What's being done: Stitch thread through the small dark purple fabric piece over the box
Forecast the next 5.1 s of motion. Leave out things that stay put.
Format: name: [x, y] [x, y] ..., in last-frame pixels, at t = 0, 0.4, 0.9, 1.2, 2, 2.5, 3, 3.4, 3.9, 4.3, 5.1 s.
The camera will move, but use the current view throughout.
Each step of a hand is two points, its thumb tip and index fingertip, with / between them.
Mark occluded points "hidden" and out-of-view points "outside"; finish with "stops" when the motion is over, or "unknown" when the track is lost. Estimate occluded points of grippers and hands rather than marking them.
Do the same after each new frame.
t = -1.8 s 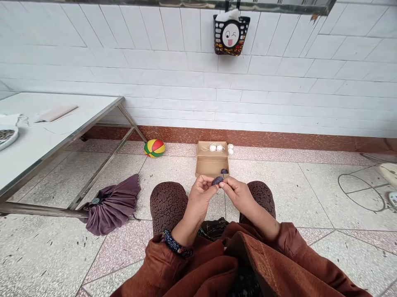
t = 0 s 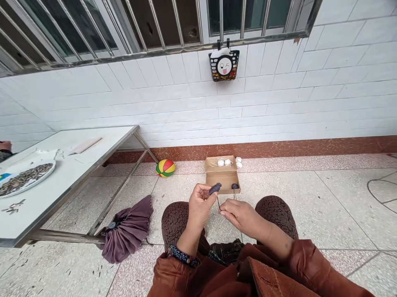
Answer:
small dark purple yarn bundle: [215, 188] [229, 199] [224, 200] [225, 197] [217, 179] [214, 166] [225, 158] [218, 146] [230, 151] [224, 148] [228, 151]
left hand: [217, 192]/[211, 190] [231, 205]/[226, 198] [229, 204]/[221, 193] [228, 202]/[224, 193] [220, 182]/[216, 179] [217, 171]/[213, 167] [227, 162]/[223, 157] [219, 148]/[214, 146] [231, 155]/[229, 150] [225, 149]/[222, 148] [228, 150]/[226, 148]
right hand: [222, 213]/[221, 216] [226, 190]/[225, 196] [226, 199]/[225, 201] [230, 200]/[229, 206] [221, 193]/[220, 196] [219, 167]/[219, 171] [220, 144]/[219, 148] [221, 154]/[221, 158] [231, 144]/[231, 147] [227, 155]/[228, 159] [230, 155]/[229, 157]

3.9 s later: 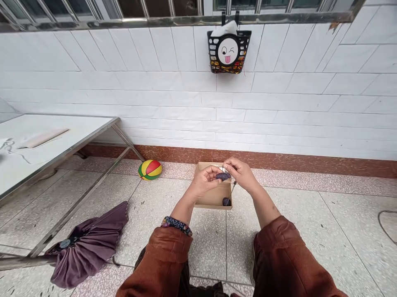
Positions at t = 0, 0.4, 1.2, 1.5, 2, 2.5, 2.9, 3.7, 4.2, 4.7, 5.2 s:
small dark purple yarn bundle: [223, 176] [215, 169] [221, 173] [218, 173] [221, 174] [223, 183] [215, 173] [215, 173] [223, 185] [222, 181] [214, 178]
left hand: [223, 182]/[222, 174] [217, 172]/[213, 168] [220, 175]/[217, 170] [219, 176]/[216, 170] [221, 178]/[217, 173] [223, 188]/[221, 181] [216, 176]/[211, 171] [215, 176]/[211, 173] [222, 189]/[220, 183] [222, 183]/[219, 178] [217, 183]/[214, 177]
right hand: [225, 166]/[224, 170] [219, 179]/[219, 183] [223, 177]/[221, 180] [220, 184]/[219, 188] [224, 178]/[221, 180] [225, 173]/[225, 177] [218, 184]/[218, 187] [218, 180]/[216, 184] [223, 175]/[222, 179] [223, 175]/[223, 180] [219, 181]/[218, 185]

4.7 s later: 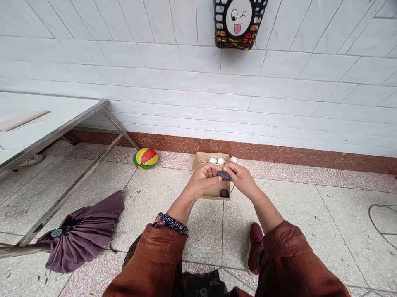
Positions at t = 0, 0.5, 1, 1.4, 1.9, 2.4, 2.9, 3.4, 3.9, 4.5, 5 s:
small dark purple yarn bundle: [223, 176] [215, 172] [216, 169] [215, 170] [216, 171] [219, 174] [216, 177] [212, 170] [219, 178] [211, 171] [216, 181]
left hand: [224, 179]/[220, 173] [218, 178]/[215, 171] [216, 172]/[211, 168] [218, 174]/[212, 170] [219, 173]/[215, 167] [220, 179]/[220, 169] [220, 182]/[217, 172] [215, 174]/[214, 166] [220, 182]/[219, 176] [211, 175]/[211, 168] [217, 185]/[217, 174]
right hand: [224, 169]/[224, 174] [220, 176]/[219, 180] [218, 174]/[217, 178] [219, 174]/[216, 176] [221, 172]/[219, 175] [221, 170]/[221, 175] [221, 173]/[219, 176] [215, 182]/[216, 186] [223, 170]/[222, 175] [216, 182]/[213, 184] [221, 172]/[219, 176]

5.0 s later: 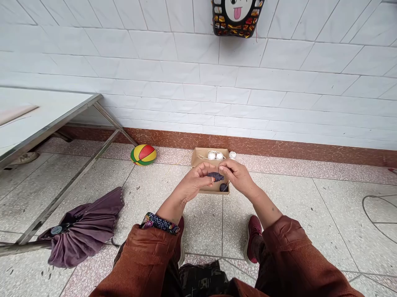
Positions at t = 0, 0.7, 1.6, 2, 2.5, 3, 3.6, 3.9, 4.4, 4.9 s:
small dark purple yarn bundle: [215, 177] [215, 176] [212, 170] [207, 169] [215, 172] [209, 171] [211, 170] [208, 168] [213, 171] [208, 166]
left hand: [216, 181]/[217, 170] [216, 181]/[216, 174] [211, 175]/[209, 168] [210, 176]/[208, 168] [214, 177]/[213, 167] [212, 175]/[210, 168] [210, 173]/[210, 166] [210, 172]/[207, 166] [214, 177]/[214, 167] [211, 171]/[205, 167]
right hand: [221, 167]/[218, 171] [218, 170]/[217, 173] [217, 170]/[215, 174] [213, 177]/[210, 178] [218, 171]/[214, 174] [215, 176]/[212, 178] [213, 176]/[212, 178] [212, 177]/[209, 180] [217, 171]/[214, 175] [213, 176]/[209, 178]

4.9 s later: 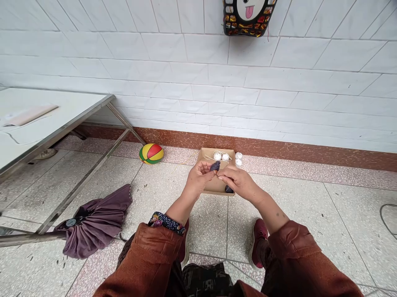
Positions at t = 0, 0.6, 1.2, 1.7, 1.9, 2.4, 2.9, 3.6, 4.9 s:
small dark purple yarn bundle: [215, 167] [224, 176] [221, 179] [214, 167] [217, 172] [215, 166] [221, 176] [218, 173] [221, 174]
left hand: [219, 171]/[212, 167] [224, 183]/[220, 176] [222, 185]/[219, 178] [216, 172]/[210, 166] [218, 178]/[214, 171] [216, 173]/[211, 166] [223, 182]/[221, 174] [222, 178]/[220, 168] [221, 180]/[222, 172]
right hand: [220, 177]/[216, 178] [224, 168]/[223, 173] [221, 169]/[222, 173] [215, 180]/[214, 183] [222, 170]/[222, 175] [219, 176]/[218, 179] [226, 167]/[225, 172] [224, 170]/[222, 173] [225, 172]/[222, 174]

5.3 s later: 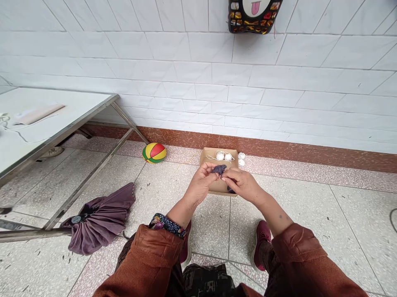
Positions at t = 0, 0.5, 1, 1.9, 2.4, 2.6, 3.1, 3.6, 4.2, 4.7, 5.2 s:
small dark purple yarn bundle: [218, 169] [223, 175] [223, 175] [222, 177] [222, 174] [224, 176] [218, 171] [228, 186] [217, 172] [225, 179] [228, 187]
left hand: [220, 174]/[217, 168] [225, 178]/[225, 174] [223, 180]/[225, 171] [221, 179]/[223, 168] [220, 179]/[223, 170] [223, 182]/[227, 171] [218, 177]/[218, 169] [227, 190]/[227, 182] [221, 178]/[217, 170] [226, 185]/[226, 177] [228, 194]/[230, 188]
right hand: [224, 178]/[221, 181] [226, 173]/[225, 174] [227, 171]/[225, 174] [227, 173]/[224, 175] [228, 175]/[225, 180] [229, 174]/[226, 179] [225, 178]/[221, 179] [225, 173]/[229, 178] [223, 180]/[221, 183] [229, 171]/[228, 174] [227, 172]/[227, 177]

